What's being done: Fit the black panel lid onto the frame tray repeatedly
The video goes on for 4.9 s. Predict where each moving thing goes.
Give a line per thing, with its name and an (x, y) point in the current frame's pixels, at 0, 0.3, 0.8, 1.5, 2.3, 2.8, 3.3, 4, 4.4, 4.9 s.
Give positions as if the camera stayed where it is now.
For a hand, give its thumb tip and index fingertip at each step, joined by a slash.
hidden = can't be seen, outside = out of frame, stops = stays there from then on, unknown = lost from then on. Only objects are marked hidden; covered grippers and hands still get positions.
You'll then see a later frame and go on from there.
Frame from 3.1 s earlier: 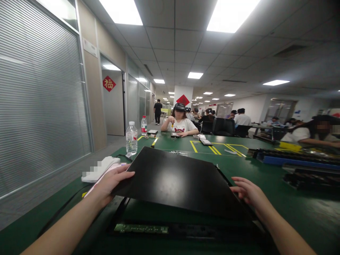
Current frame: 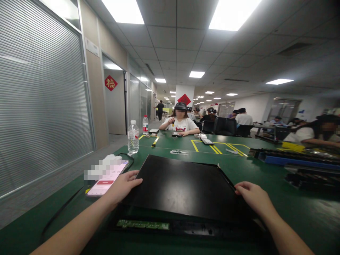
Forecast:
left hand: (145, 178)/(145, 172) (143, 181)/(143, 177) (141, 187)/(141, 183) (142, 189)/(143, 176) (134, 213)/(147, 188) (131, 217)/(149, 190) (131, 215)/(149, 193) (139, 190)/(143, 182) (135, 187)/(141, 184) (131, 187)/(140, 183)

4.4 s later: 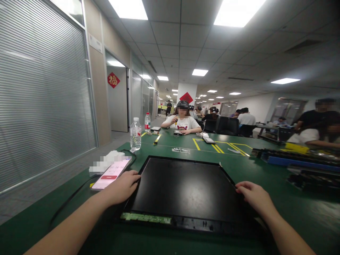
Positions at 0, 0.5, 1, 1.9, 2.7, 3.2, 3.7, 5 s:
black panel lid: (186, 186) (186, 187) (186, 186) (186, 186) (185, 182) (184, 181) (184, 181) (186, 176)
left hand: (138, 182)/(144, 180) (134, 183)/(143, 179) (134, 183)/(143, 176) (135, 180)/(141, 176) (138, 172)/(140, 165) (143, 170)/(140, 161) (145, 173)/(148, 166) (148, 166)/(148, 156)
right hand: (241, 188)/(236, 188) (240, 188)/(236, 188) (240, 188)/(236, 188) (240, 188)/(236, 188) (241, 188)/(236, 188) (241, 188)/(236, 188) (241, 188)/(236, 188) (239, 181)/(236, 183)

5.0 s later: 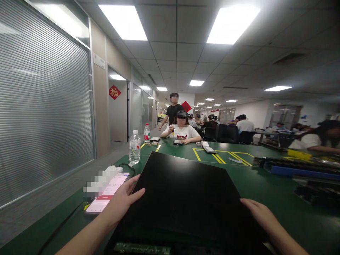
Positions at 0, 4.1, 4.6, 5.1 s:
black panel lid: (186, 196) hidden hidden (193, 188)

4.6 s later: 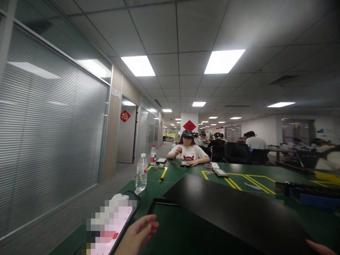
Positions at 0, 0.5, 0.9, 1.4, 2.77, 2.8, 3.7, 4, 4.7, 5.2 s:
black panel lid: hidden (208, 226) (197, 231) (197, 234) (200, 243) (200, 243) (201, 245) (200, 246) (201, 250) (201, 252)
left hand: (154, 223)/(156, 218) (147, 216)/(151, 210) (142, 214)/(144, 206) (148, 223)/(149, 208) (156, 235)/(157, 218) (156, 235)/(157, 218) (156, 238)/(157, 223) (155, 233)/(155, 220) (149, 244)/(150, 237) (146, 247)/(148, 240)

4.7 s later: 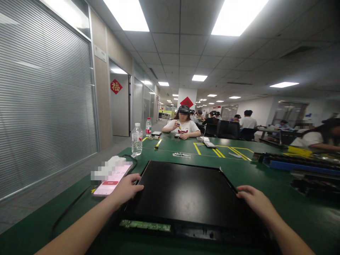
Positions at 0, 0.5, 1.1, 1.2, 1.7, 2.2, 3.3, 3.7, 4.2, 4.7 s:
left hand: (144, 186)/(145, 182) (142, 188)/(144, 184) (142, 188)/(144, 185) (142, 188)/(144, 185) (142, 188)/(143, 185) (146, 193)/(149, 182) (136, 215)/(150, 194) (136, 218)/(150, 194) (136, 218)/(153, 196) (137, 218)/(153, 197)

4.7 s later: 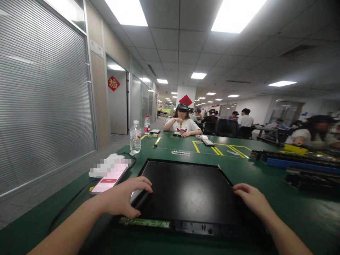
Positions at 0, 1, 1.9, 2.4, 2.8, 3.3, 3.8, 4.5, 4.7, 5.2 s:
black panel lid: (184, 190) (185, 189) (184, 189) (184, 188) (184, 188) (184, 185) (183, 184) (184, 186) (184, 185) (184, 183)
left hand: (136, 215)/(152, 195) (139, 185)/(142, 180) (134, 184)/(143, 180) (136, 182)/(141, 171) (135, 182)/(140, 180) (136, 178)/(140, 170) (137, 176)/(138, 165) (141, 179)/(146, 171) (143, 175)/(146, 173) (146, 171)/(148, 163)

